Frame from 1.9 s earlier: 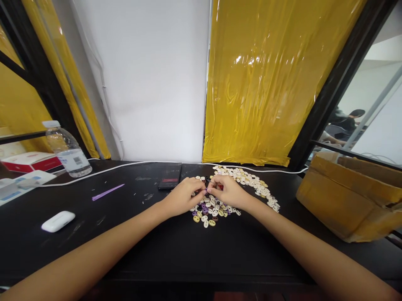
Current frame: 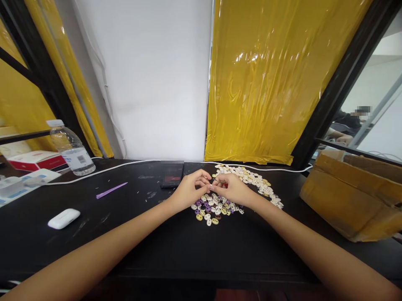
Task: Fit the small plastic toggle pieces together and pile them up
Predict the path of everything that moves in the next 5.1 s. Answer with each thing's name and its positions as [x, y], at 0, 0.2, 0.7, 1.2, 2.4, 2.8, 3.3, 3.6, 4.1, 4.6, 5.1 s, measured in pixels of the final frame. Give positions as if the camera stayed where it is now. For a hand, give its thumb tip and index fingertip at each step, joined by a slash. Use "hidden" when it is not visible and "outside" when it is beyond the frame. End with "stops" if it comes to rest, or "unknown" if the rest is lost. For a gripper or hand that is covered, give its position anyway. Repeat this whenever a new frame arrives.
white toggle piece: hidden hidden hidden hidden hidden hidden hidden hidden [206, 184] [209, 192] hidden
left hand: [211, 187]/[211, 181] [209, 186]/[212, 182] [196, 185]/[206, 184] [196, 185]/[201, 187] [210, 190]/[210, 185] [195, 187]/[205, 187] [194, 186]/[201, 189] [194, 184]/[202, 183] [205, 183]/[207, 184] [208, 190]/[212, 188] [191, 183]/[199, 181]
right hand: [209, 188]/[217, 191] [214, 190]/[219, 192] [225, 190]/[228, 191] [220, 190]/[223, 193] [216, 188]/[218, 190] [226, 190]/[227, 192] [223, 188]/[223, 190] [221, 187]/[222, 190] [216, 189]/[218, 192] [225, 194]/[227, 196] [222, 185]/[232, 190]

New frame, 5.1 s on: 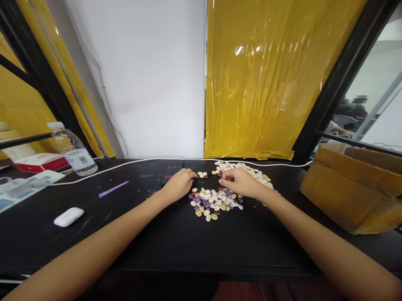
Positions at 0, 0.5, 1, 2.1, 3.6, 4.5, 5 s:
left hand: [191, 180]/[198, 179] [206, 188]/[211, 182] [210, 184]/[208, 182] [200, 181]/[206, 180] [197, 181]/[207, 175] [214, 183]/[210, 177] [207, 186]/[213, 180]
right hand: [221, 182]/[231, 186] [211, 190]/[217, 191] [213, 190]/[217, 191] [218, 186]/[217, 182] [224, 182]/[233, 184] [212, 185]/[218, 188] [229, 186]/[233, 187]

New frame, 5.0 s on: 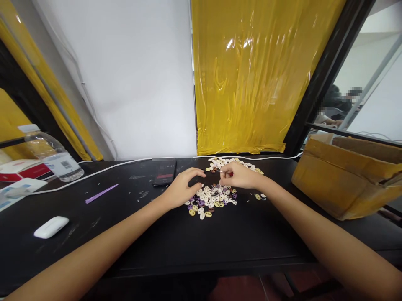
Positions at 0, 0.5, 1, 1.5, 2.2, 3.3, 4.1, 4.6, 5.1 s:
left hand: [200, 184]/[206, 177] [197, 180]/[202, 182] [197, 180]/[201, 182] [208, 186]/[207, 182] [207, 183]/[205, 190] [204, 177]/[204, 182] [202, 176]/[204, 178] [204, 184]/[207, 187] [199, 184]/[201, 190]
right hand: [222, 182]/[226, 183] [217, 173]/[227, 176] [214, 177]/[222, 180] [206, 186]/[212, 188] [211, 186]/[212, 187] [210, 180]/[211, 183] [203, 178]/[208, 182] [209, 186]/[219, 189] [209, 188]/[211, 189]

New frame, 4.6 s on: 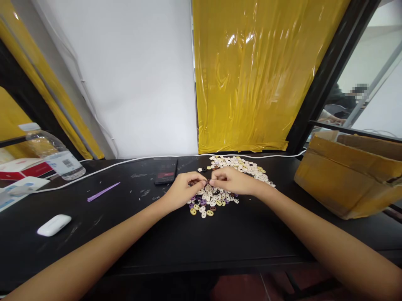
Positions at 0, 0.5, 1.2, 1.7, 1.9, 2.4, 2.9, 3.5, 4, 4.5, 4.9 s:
left hand: [206, 183]/[208, 186] [200, 183]/[202, 189] [199, 187]/[204, 190] [195, 181]/[204, 177] [195, 180]/[204, 175] [195, 178]/[204, 175] [206, 185]/[209, 185] [202, 178]/[203, 181] [197, 181]/[203, 177] [198, 180]/[203, 175] [201, 180]/[205, 176]
right hand: [211, 185]/[220, 188] [210, 186]/[212, 188] [216, 184]/[217, 186] [218, 175]/[212, 172] [218, 176]/[215, 173] [224, 179]/[222, 179] [208, 188]/[207, 185] [209, 184]/[210, 180] [217, 172]/[211, 166] [214, 174]/[213, 174] [213, 174]/[216, 177]

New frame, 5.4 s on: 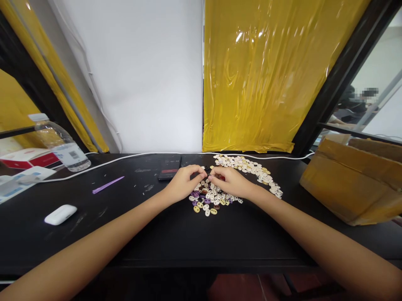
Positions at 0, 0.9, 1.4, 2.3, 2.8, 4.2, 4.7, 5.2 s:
left hand: [203, 175]/[206, 178] [199, 181]/[206, 182] [196, 185]/[204, 185] [211, 181]/[210, 179] [205, 177]/[201, 172] [206, 175]/[198, 173] [204, 179]/[203, 178] [211, 191]/[217, 185]
right hand: [210, 179]/[212, 183] [213, 178]/[212, 180] [214, 178]/[212, 180] [214, 184]/[221, 184] [212, 182]/[214, 184] [207, 178]/[212, 181] [218, 168]/[220, 173] [216, 174]/[209, 175]

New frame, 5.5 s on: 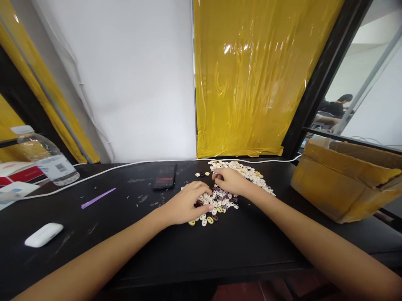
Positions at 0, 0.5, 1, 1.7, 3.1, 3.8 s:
left hand: [212, 207]/[214, 198] [212, 206]/[215, 196] [207, 203]/[208, 200] [207, 188]/[202, 190] [198, 194]/[198, 198] [197, 187]/[199, 189]
right hand: [218, 181]/[213, 182] [214, 178]/[211, 180] [216, 180]/[215, 180] [204, 180]/[208, 181] [213, 184]/[216, 187] [218, 177]/[218, 178]

